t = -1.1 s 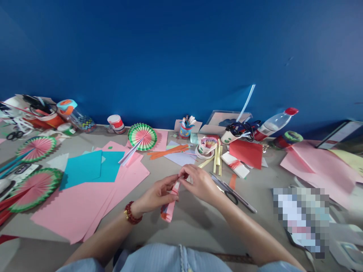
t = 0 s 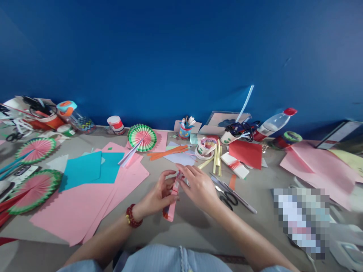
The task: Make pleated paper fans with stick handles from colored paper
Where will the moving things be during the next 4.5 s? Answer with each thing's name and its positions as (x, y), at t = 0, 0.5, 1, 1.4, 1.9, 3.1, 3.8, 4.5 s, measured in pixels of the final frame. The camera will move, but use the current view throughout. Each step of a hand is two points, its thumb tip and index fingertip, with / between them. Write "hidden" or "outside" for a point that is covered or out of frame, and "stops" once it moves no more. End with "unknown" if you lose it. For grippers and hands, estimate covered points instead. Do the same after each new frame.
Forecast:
left hand: (179, 197)/(176, 173) (179, 200)/(179, 176) (179, 193)/(180, 179) (177, 188)/(179, 197) (177, 190)/(179, 197) (171, 190)/(168, 199) stops
right hand: (182, 179)/(175, 166) (180, 179)/(180, 166) (182, 174)/(181, 170) (177, 183)/(181, 161) (182, 175)/(183, 166) (179, 188)/(173, 188) stops

